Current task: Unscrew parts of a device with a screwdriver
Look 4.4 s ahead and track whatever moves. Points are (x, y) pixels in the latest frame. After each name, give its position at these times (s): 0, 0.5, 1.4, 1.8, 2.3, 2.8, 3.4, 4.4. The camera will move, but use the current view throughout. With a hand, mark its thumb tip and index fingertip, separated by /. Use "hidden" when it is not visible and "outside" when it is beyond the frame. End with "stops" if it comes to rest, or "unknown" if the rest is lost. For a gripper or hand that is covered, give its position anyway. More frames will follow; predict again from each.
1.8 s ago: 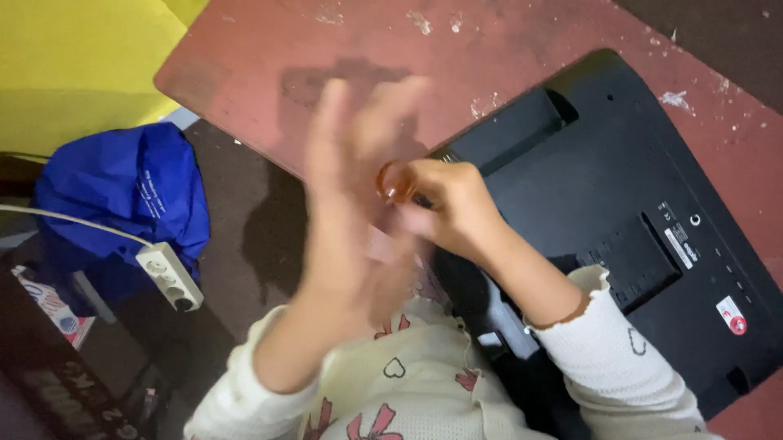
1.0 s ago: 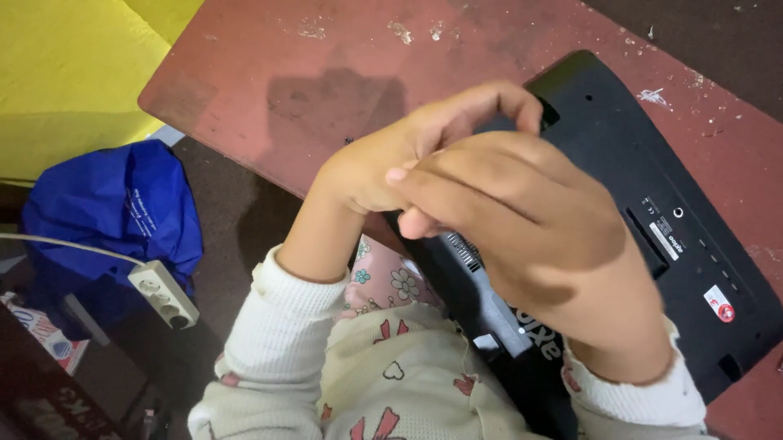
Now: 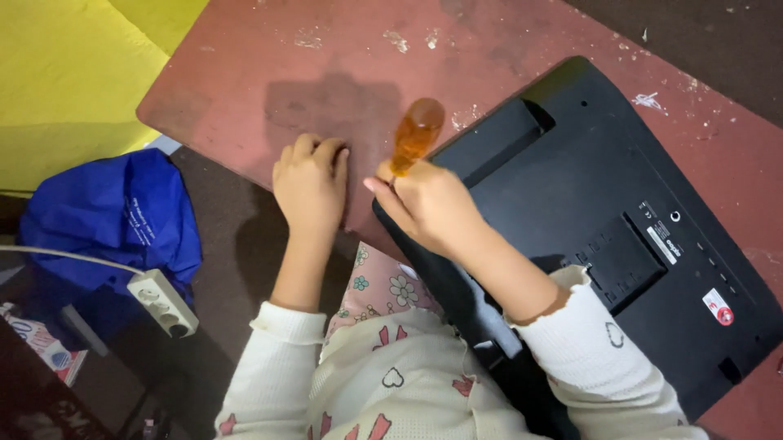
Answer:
orange-handled screwdriver: (414, 138) (652, 105) (619, 59) (612, 54) (619, 54) (613, 52) (632, 52) (628, 67)
left hand: (345, 156)/(340, 149) (393, 137)/(389, 136) (479, 130)/(473, 129) (466, 127)/(474, 130) (475, 128)/(478, 128) (479, 131)/(484, 119) (473, 130)/(480, 127) (474, 119)/(483, 124)
right hand: (367, 182)/(390, 193) (530, 99)/(507, 123) (536, 82)/(521, 104) (537, 79)/(522, 103) (549, 75)/(532, 100) (542, 76)/(529, 101) (561, 75)/(538, 99) (549, 84)/(532, 102)

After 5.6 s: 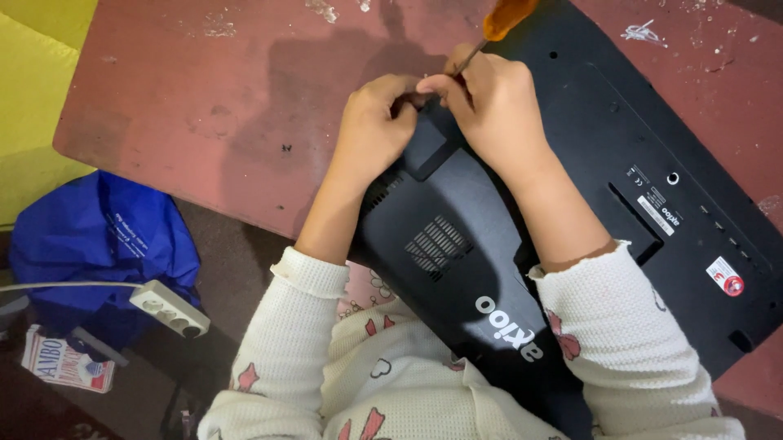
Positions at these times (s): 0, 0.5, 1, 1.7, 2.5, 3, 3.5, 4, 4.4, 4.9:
orange-handled screwdriver: (495, 29) (468, 15) (457, 6) (500, 8) (516, 11) outside (480, 10) (496, 29) (495, 28) (404, 123)
black Axioo monitor: (577, 218) (577, 218) (577, 218) (577, 218) (577, 218) (577, 218) (577, 218) (577, 218) (585, 252) (581, 294)
left hand: (403, 106)/(427, 96) (419, 102)/(420, 106) (423, 100)/(423, 107) (434, 103)/(433, 87) (422, 112)/(442, 88) (427, 94)/(429, 93) (433, 99)/(435, 94) (433, 105)/(434, 95) (419, 168)/(423, 127) (361, 272)/(373, 224)
right hand: (425, 76)/(453, 96) (425, 81)/(437, 92) (428, 78)/(449, 93) (427, 86)/(454, 88) (424, 84)/(442, 79) (436, 73)/(442, 89) (435, 88)/(450, 102) (439, 78)/(455, 105) (425, 110)/(433, 123) (386, 200)/(422, 219)

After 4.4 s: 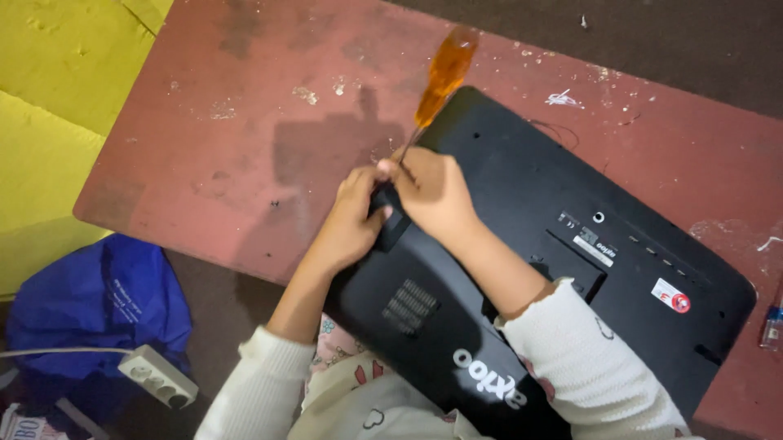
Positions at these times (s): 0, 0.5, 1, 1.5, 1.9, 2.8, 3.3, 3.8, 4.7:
orange-handled screwdriver: (433, 100) (365, 172) (252, 348) (452, 259) (502, 323) (603, 407) outside (570, 234) (457, 218)
black Axioo monitor: (536, 275) (536, 312) (510, 309) (571, 274) stops
left hand: (388, 212)/(387, 178) (340, 308)/(349, 263) (317, 359)/(322, 343) (417, 371)/(422, 337) (453, 379)/(456, 356) (395, 340)/(404, 337) (327, 248)/(328, 233) (270, 211)/(269, 200) (323, 225)/(328, 230)
right hand: (386, 163)/(394, 174) (354, 236)/(387, 251) (308, 318)/(324, 317) (428, 316)/(419, 331) (430, 336)/(461, 362) (480, 326)/(471, 345) (563, 386)/(534, 367) (452, 192)/(427, 195) (369, 196)/(367, 198)

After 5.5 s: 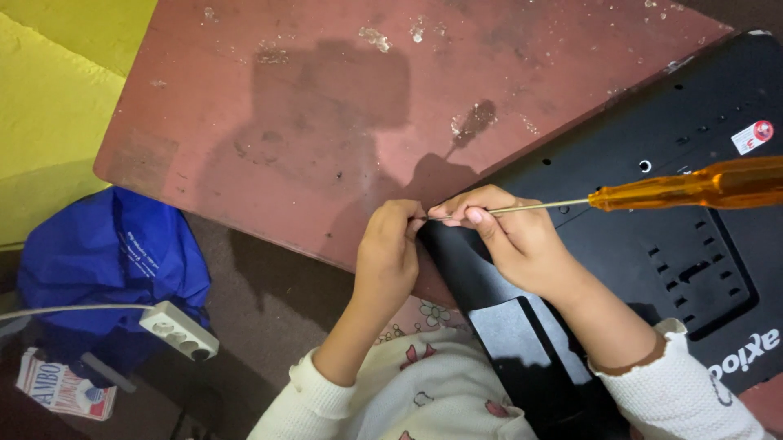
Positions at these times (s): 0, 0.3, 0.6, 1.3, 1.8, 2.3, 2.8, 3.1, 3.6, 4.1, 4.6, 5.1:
orange-handled screwdriver: (624, 197) (602, 197) (575, 156) (540, 147) (543, 187) (534, 167) (510, 192) (505, 198) (491, 175) (454, 196) (486, 218) (483, 226)
left hand: (416, 218)/(422, 220) (417, 217)/(425, 213) (402, 223)/(426, 214) (394, 222)/(416, 201) (396, 226)/(419, 205) (397, 226)/(421, 207) (405, 229)/(422, 221) (405, 228)/(421, 224) (426, 228)/(428, 222) (429, 223)/(434, 216) (429, 226)/(436, 220) (432, 227)/(441, 224)
right hand: (472, 205)/(454, 218) (460, 207)/(449, 217) (445, 204)/(438, 213) (436, 208)/(436, 215) (441, 214)/(428, 222) (441, 211)/(431, 220) (446, 210)/(431, 219) (456, 214)/(430, 225) (428, 220)/(430, 213) (434, 223)/(443, 228) (428, 232)/(435, 230) (435, 233)/(438, 228)

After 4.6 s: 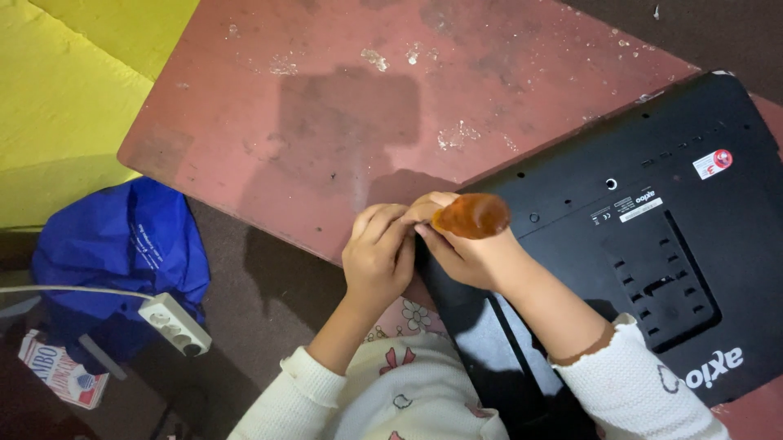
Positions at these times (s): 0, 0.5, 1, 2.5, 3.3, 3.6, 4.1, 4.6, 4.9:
orange-handled screwdriver: (459, 218) (459, 227) (445, 200) (457, 202) (468, 211) (464, 185) (604, 204) (740, 353) outside
left hand: (410, 224)/(416, 218) (412, 225)/(419, 222) (407, 219)/(415, 220) (417, 228)/(411, 217) (412, 218)/(419, 220) (413, 221)/(419, 221) (325, 183)/(319, 178) (356, 167)/(351, 171) (509, 148)/(511, 163)
right hand: (405, 226)/(413, 226) (415, 230)/(418, 226) (416, 222)/(422, 229) (410, 221)/(416, 215) (407, 224)/(429, 221) (406, 223)/(426, 213) (459, 184)/(457, 187) (574, 271)/(563, 266) (752, 404)/(729, 398)

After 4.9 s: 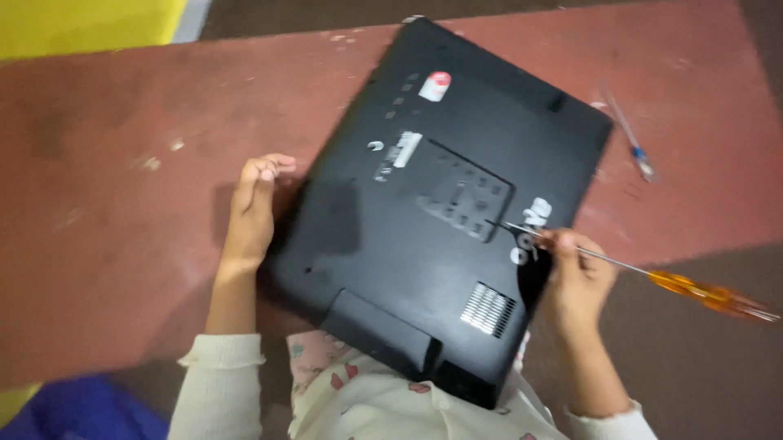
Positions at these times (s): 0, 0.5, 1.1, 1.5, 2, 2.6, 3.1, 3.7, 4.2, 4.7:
orange-handled screwdriver: (661, 279) (674, 152) (586, 307) (550, 347) (504, 306) (498, 285) (503, 285) (492, 272) (462, 250) (444, 270)
black Axioo monitor: (440, 214) (456, 195) (456, 216) (459, 206) stops
small black screw: hidden hidden hidden hidden (363, 322) (363, 307) (366, 300) (365, 299) hidden hidden
left hand: (265, 168)/(281, 176) (332, 261)/(331, 249) (346, 302)/(353, 283) (374, 320)/(371, 321) (360, 323)/(358, 321) (358, 303)/(360, 304) (357, 298)/(358, 302) (363, 300)/(362, 298) (317, 291)/(319, 274) (310, 283)/(316, 264)
right hand: (561, 235)/(550, 241) (570, 153)/(558, 164) (514, 252)/(485, 247) (443, 323)/(414, 318) (400, 322)/(385, 328) (404, 298)/(386, 306) (409, 292)/(392, 298) (401, 285)/(387, 294) (378, 265)/(376, 274) (362, 274)/(362, 287)

